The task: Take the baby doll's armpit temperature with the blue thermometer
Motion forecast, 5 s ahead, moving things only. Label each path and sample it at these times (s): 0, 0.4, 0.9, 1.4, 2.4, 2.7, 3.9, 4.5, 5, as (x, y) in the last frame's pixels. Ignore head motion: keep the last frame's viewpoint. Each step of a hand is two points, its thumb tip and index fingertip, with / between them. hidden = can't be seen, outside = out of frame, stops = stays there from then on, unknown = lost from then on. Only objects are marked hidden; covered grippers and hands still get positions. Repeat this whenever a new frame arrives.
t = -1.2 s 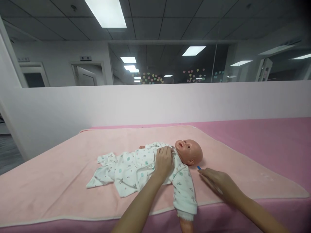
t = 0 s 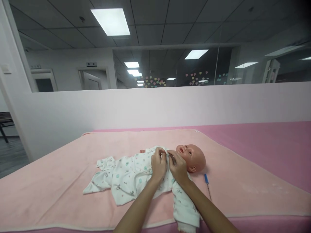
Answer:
white patterned baby onesie: (146, 172) (146, 172) (146, 172) (147, 173) (147, 175) (149, 178) (149, 178) (149, 177) (151, 175)
left hand: (164, 153)/(166, 153) (168, 153)/(172, 155) (167, 153)/(172, 152) (160, 163)/(163, 164) (158, 163)/(159, 163) (158, 165)/(160, 164) (147, 170)/(150, 170) (148, 168)/(149, 168) (146, 163)/(150, 155)
right hand: (171, 156)/(166, 153) (173, 155)/(169, 153) (173, 155)/(169, 152) (168, 160)/(163, 157) (163, 163)/(160, 162) (162, 164)/(161, 164) (163, 161)/(163, 162) (165, 161)/(163, 161) (198, 179)/(195, 176)

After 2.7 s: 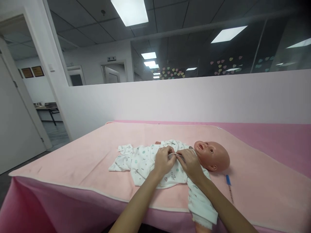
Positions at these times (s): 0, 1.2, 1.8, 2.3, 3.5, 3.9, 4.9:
blue-tipped thermometer: (230, 190) (230, 190) (230, 190) hidden (187, 146) hidden hidden
left hand: (173, 156)/(175, 155) (163, 160)/(165, 159) (164, 157)/(164, 158) (162, 152)/(166, 145) (173, 136)/(175, 137) (176, 136)/(179, 139) (171, 139)/(165, 144)
right hand: (177, 156)/(177, 156) (179, 154)/(179, 154) (180, 153)/(179, 153) (217, 176)/(214, 172) (195, 146)/(191, 149) (181, 142)/(178, 143) (211, 136)/(204, 142)

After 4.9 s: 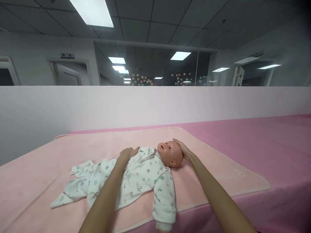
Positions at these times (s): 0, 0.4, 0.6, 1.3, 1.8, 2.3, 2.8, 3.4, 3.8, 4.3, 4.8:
left hand: (140, 148)/(134, 154) (140, 148)/(134, 156) (139, 148)/(134, 157) (139, 148)/(134, 157) (140, 148)/(134, 157) (139, 148)/(134, 157) (139, 148)/(134, 157) (139, 148)/(134, 157) (139, 148)/(134, 157) (138, 144)/(139, 146) (153, 157)/(152, 157)
right hand: (173, 140)/(168, 146) (172, 145)/(166, 149) (177, 143)/(168, 147) (175, 145)/(167, 148) (174, 146)/(167, 148) (177, 146)/(170, 147) (176, 146)/(169, 147) (174, 146)/(166, 148) stops

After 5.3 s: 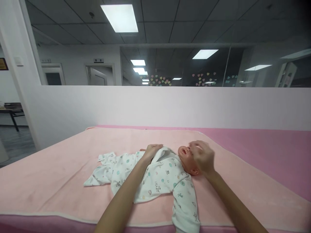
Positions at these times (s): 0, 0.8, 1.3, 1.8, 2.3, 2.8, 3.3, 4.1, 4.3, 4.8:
blue-tipped thermometer: hidden hidden (165, 132) (208, 180) (210, 186) (211, 188) stops
left hand: (164, 145)/(164, 147) (163, 144)/(164, 147) (167, 147)/(167, 151) (174, 157)/(175, 157) (169, 150)/(170, 149) (169, 151)/(170, 149) (171, 155)/(173, 153) (170, 155)/(171, 151) (171, 154)/(171, 152) (156, 165)/(159, 160)
right hand: (194, 145)/(190, 146) (169, 150)/(166, 150) (178, 129)/(176, 137) (223, 179)/(221, 186) (227, 186)/(224, 187) (172, 160)/(168, 154) (172, 157)/(169, 154) (173, 159)/(170, 153) (176, 157)/(174, 154) (176, 157)/(173, 155)

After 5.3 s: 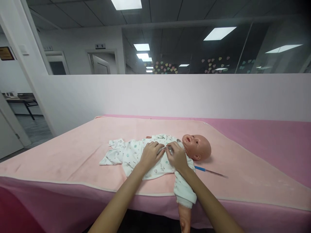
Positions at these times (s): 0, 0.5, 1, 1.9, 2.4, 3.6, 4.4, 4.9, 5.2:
left hand: (164, 149)/(165, 147) (166, 149)/(166, 150) (164, 149)/(167, 146) (168, 153)/(167, 150) (166, 152)/(166, 152) (167, 153)/(169, 152) (165, 151)/(166, 151) (152, 158)/(153, 157) (155, 158)/(155, 156)
right hand: (168, 148)/(166, 148) (168, 147)/(166, 147) (169, 148)/(166, 147) (171, 149)/(168, 148) (170, 149)/(167, 149) (171, 149)/(167, 149) (171, 149)/(166, 148) (154, 155)/(152, 156) (159, 155)/(155, 155)

